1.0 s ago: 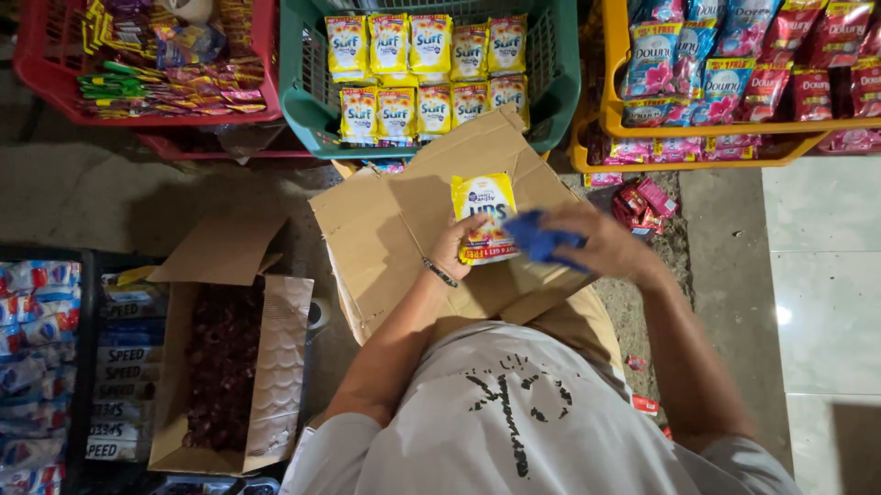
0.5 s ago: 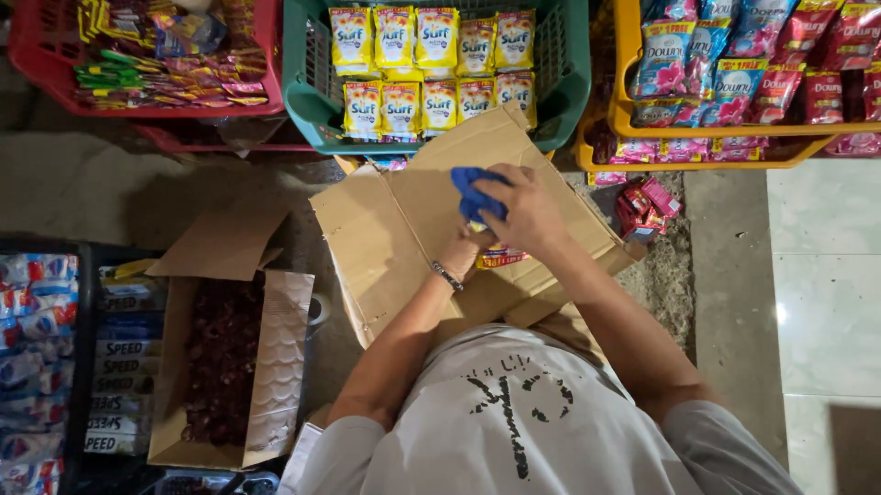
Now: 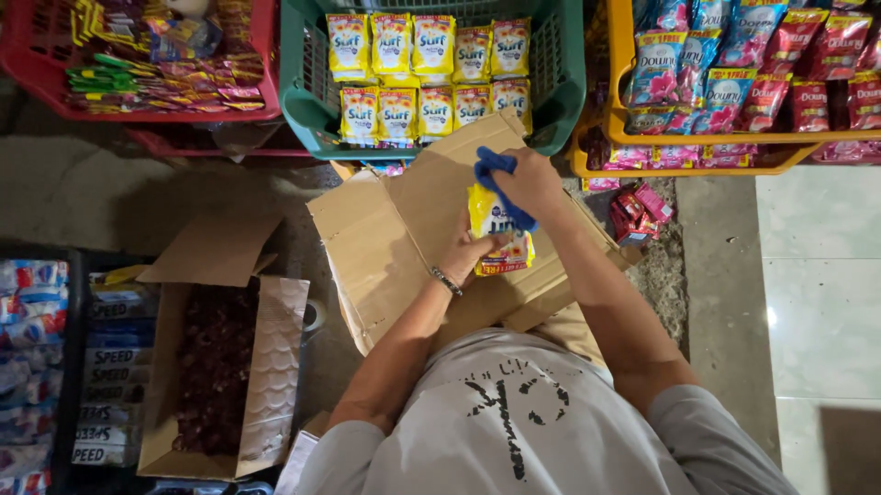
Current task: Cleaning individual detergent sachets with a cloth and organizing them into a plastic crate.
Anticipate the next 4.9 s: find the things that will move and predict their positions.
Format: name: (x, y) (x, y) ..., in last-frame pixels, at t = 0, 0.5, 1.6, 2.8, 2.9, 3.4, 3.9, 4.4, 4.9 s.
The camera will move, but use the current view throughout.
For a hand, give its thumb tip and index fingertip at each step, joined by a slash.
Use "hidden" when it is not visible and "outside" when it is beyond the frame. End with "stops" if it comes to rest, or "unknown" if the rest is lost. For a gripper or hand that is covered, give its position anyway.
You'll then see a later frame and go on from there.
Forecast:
bundle of yellow Surf detergent sachets: (498, 231) (485, 223) (489, 230) (476, 219) (470, 218) (462, 218) (471, 216) (497, 228) (476, 223)
blue cleaning cloth: (501, 186) (528, 165) (516, 184) (510, 264) (519, 235) (484, 214) (550, 232) (541, 231) (478, 276)
left hand: (508, 244)/(491, 210) (460, 205)/(481, 198) (457, 208)/(490, 206) (459, 200)/(479, 204) (453, 200)/(479, 207) (450, 217)/(465, 221) (438, 196)/(467, 191) (483, 204)/(466, 175) (438, 190)/(482, 197)
right hand: (495, 174)/(498, 161) (525, 159)/(530, 142) (504, 198)/(516, 171) (517, 280)/(510, 257) (522, 256)/(518, 228) (480, 244)/(474, 221) (537, 237)/(543, 218) (539, 215)/(520, 219) (487, 295)/(481, 268)

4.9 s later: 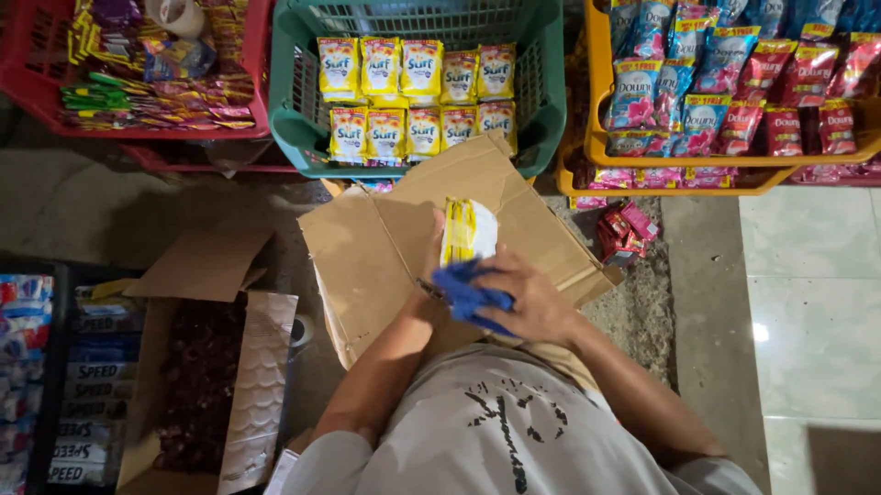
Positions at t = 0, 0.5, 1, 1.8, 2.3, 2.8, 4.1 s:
bundle of yellow Surf detergent sachets: (467, 241) (476, 259) (464, 246) (467, 240) (477, 239) (478, 277) (448, 266)
blue cleaning cloth: (469, 293) (490, 200) (484, 240) (525, 218) (520, 208) (492, 213) (489, 229)
left hand: (429, 209)/(471, 216) (450, 218)/(489, 224) (432, 217)/(463, 219) (442, 208)/(484, 207) (453, 217)/(463, 210) (458, 252)/(469, 256) (406, 268)/(422, 262)
right hand: (478, 311)/(472, 285) (494, 216)/(495, 193) (484, 266)/(479, 234) (540, 195)/(525, 201) (488, 228)/(504, 204) (480, 242)/(492, 218) (474, 260)/(483, 239)

